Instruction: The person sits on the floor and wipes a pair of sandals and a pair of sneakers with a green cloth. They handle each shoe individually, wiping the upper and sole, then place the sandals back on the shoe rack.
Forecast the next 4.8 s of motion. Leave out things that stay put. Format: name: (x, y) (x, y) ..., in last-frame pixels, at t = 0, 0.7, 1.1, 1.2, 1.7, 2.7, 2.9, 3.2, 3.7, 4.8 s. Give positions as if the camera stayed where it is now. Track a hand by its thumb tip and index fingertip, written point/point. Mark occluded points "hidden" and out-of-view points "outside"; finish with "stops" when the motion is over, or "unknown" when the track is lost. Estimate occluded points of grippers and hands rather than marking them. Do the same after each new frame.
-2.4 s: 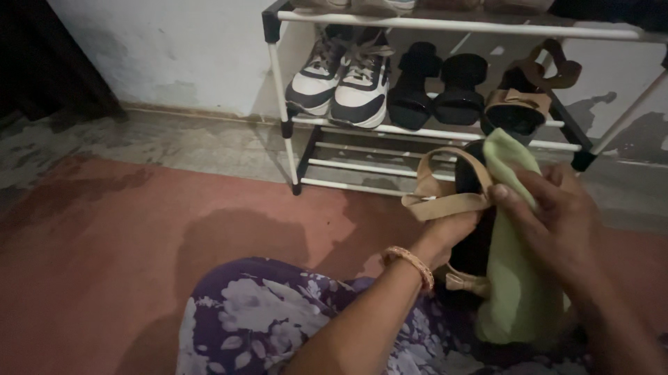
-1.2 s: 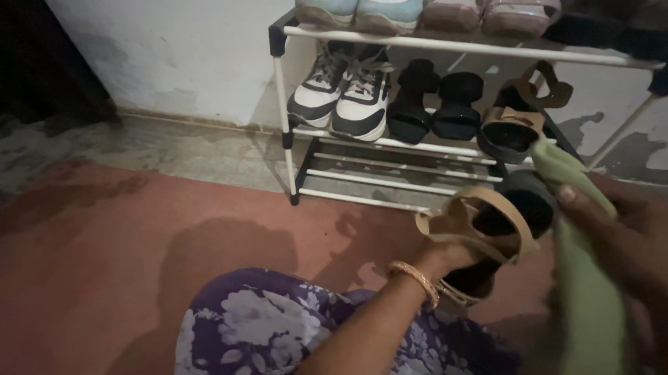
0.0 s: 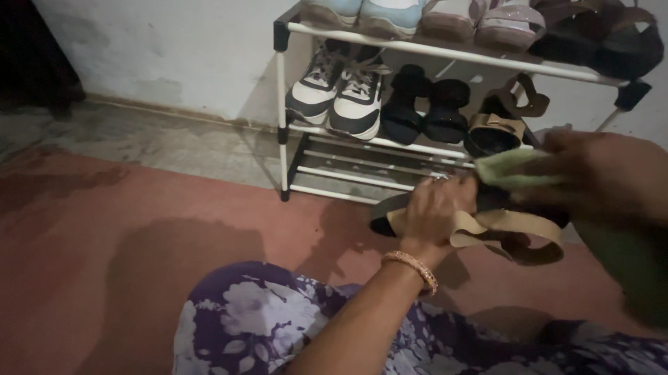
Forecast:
black sandal with tan straps and bow: (482, 214) (477, 203) (474, 209) (473, 208) (467, 229) (471, 227) (459, 226) (456, 227) (478, 227) (576, 190)
green cloth: (595, 224) (599, 225) (531, 253) (525, 241) (502, 255) (513, 237) (493, 274) (495, 289) (522, 288) (618, 303)
left hand: (486, 207)/(468, 191) (500, 214)/(455, 173) (468, 203)/(450, 194) (472, 211)/(454, 206) (488, 209)/(462, 202) (477, 191)/(470, 193) (469, 187)/(466, 187) (464, 189)/(465, 194) (489, 194)/(488, 195) (578, 159)/(574, 162)
right hand: (527, 199)/(518, 176) (535, 159)/(542, 145) (494, 207)/(506, 179) (513, 189)/(530, 167) (480, 214)/(497, 193) (521, 174)/(532, 168) (514, 191)/(504, 197) (496, 212)/(490, 208) (523, 201)/(524, 185) (629, 236)/(619, 195)

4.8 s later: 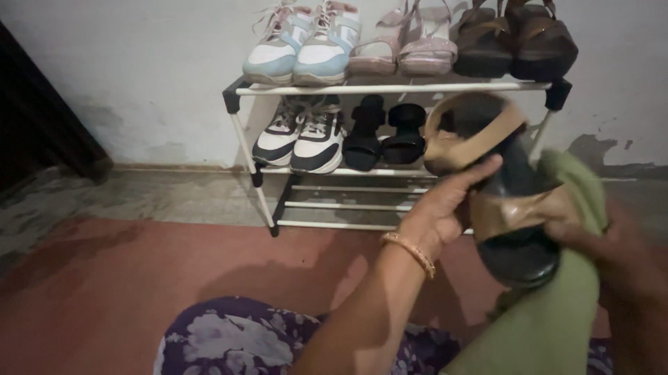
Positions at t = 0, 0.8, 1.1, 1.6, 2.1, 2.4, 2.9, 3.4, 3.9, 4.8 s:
black sandal with tan straps and bow: (503, 190) (490, 166) (487, 179) (500, 205) (502, 214) (498, 220) (500, 222) (495, 224) (518, 232) (480, 211)
green cloth: (558, 292) (574, 286) (566, 283) (521, 277) (515, 270) (516, 270) (526, 262) (512, 261) (554, 266) (495, 281)
left hand: (493, 162)/(502, 164) (455, 138)/(491, 148) (461, 153)/(474, 150) (493, 194)/(474, 176) (501, 215)/(480, 187) (496, 223)/(475, 193) (505, 233)/(484, 201) (499, 230)/(482, 193) (521, 256)/(501, 209) (467, 193)/(462, 188)
right hand: (549, 226)/(551, 188) (577, 195)/(573, 206) (541, 209)/(545, 208) (512, 208)/(524, 194) (522, 202)/(543, 185) (520, 204)/(545, 189) (533, 191)/(557, 168) (527, 193)/(555, 175) (599, 185)/(610, 182) (488, 231)/(497, 205)

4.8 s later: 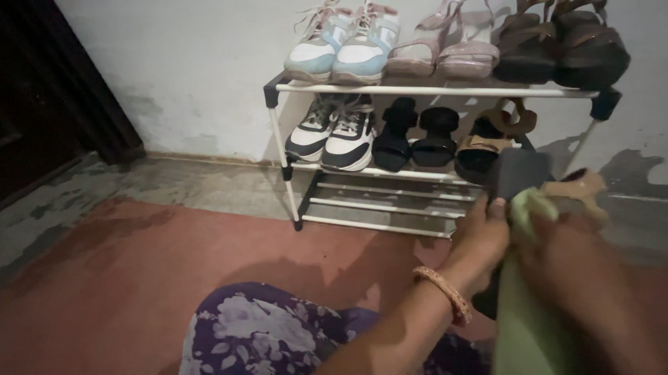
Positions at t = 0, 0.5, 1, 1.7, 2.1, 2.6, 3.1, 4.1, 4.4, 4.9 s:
black sandal with tan straps and bow: (514, 219) (495, 235) (473, 199) (472, 208) (469, 196) (460, 222) (453, 213) (478, 229) (473, 230) (485, 243)
green cloth: (524, 292) (536, 292) (511, 296) (494, 313) (482, 298) (501, 320) (496, 317) (533, 310) (534, 306) (523, 264)
left hand: (501, 199)/(495, 195) (480, 205)/(492, 208) (459, 187)/(471, 186) (434, 197)/(461, 196) (444, 184)/(478, 185) (455, 214)/(474, 211) (459, 218)/(473, 215) (478, 216)/(494, 215) (479, 208)/(489, 209) (475, 199)/(497, 200)
right hand: (521, 239)/(531, 214) (521, 259)/(528, 239) (501, 259)/(510, 232) (509, 254)/(524, 237) (490, 263)/(508, 230) (503, 268)/(511, 240) (467, 258)/(478, 232) (517, 228)/(515, 220) (508, 228)/(510, 218) (502, 179)/(522, 148)

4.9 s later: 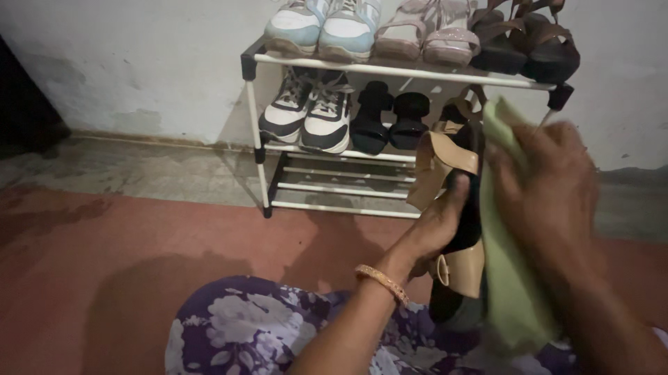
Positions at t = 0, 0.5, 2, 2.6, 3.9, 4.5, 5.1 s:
black sandal with tan straps and bow: (464, 221) (447, 210) (443, 202) (435, 194) (488, 207) (504, 201) (475, 197)
green cloth: (508, 240) (469, 286) (491, 274) (462, 237) (522, 265) (516, 259) (484, 279)
left hand: (463, 178)/(472, 180) (422, 166)/(450, 182) (427, 152)/(449, 159) (424, 154)/(430, 159) (468, 166)/(474, 182) (491, 157)/(518, 185) (457, 163)/(484, 180)
right hand: (493, 158)/(510, 129) (464, 223)/(473, 190) (470, 203)/(482, 187) (450, 186)/(469, 161) (523, 196)/(552, 184) (516, 194)/(546, 184) (491, 239)/(508, 221)

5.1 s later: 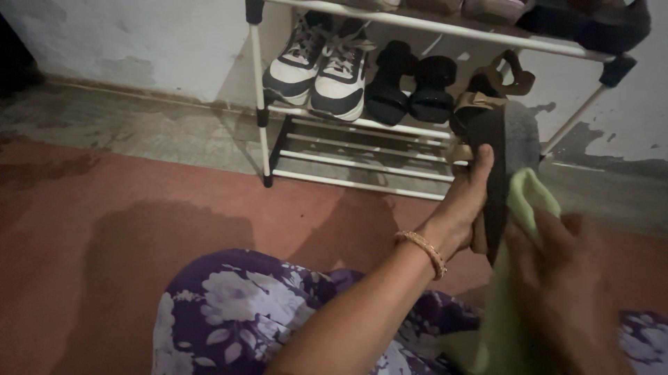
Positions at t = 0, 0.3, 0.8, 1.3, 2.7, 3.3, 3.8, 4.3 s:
black sandal with tan straps and bow: (501, 185) (501, 191) (499, 189) (518, 197) (566, 206) (538, 193) (528, 195) (510, 196)
green cloth: (506, 279) (519, 249) (509, 262) (545, 228) outside (575, 205) (563, 212) (526, 249)
left hand: (486, 145)/(511, 167) (502, 156)/(528, 178) (508, 161)/(520, 187) (537, 175)/(510, 192) (592, 217)/(540, 204) (552, 200)/(513, 194) (546, 181)/(507, 204) (527, 163)/(498, 193)
right hand: (519, 235)/(539, 215) (520, 172)/(543, 150) (516, 207)/(533, 176) (557, 156)/(583, 129) (606, 127)/(613, 152) (589, 144)/(622, 123) (587, 146)/(606, 142) (548, 188)/(556, 170)

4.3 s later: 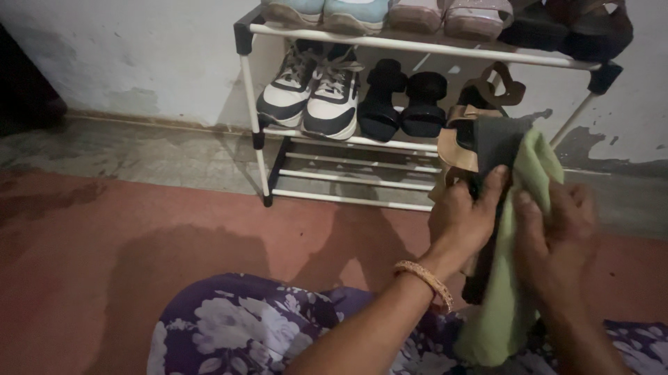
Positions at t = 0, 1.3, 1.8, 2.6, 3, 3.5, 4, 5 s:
black sandal with tan straps and bow: (493, 203) (497, 211) (508, 217) (497, 212) (485, 191) (483, 203) (473, 189) (477, 194)
green cloth: (508, 255) (521, 276) (539, 286) (515, 247) (474, 265) (516, 237) (508, 266) (491, 255)
left hand: (505, 171)/(483, 201) (489, 172)/(507, 191) (495, 172)/(481, 223) (499, 168)/(489, 192) (462, 156)/(470, 177) (471, 151)/(477, 194) (453, 144)/(464, 167) (468, 155)/(457, 181)
right hand: (525, 195)/(532, 177) (530, 210)/(541, 197) (539, 209)/(532, 206) (529, 171)/(556, 133) (476, 256)/(486, 214) (509, 159)/(518, 123) (512, 218)/(531, 192) (491, 211)/(505, 181)

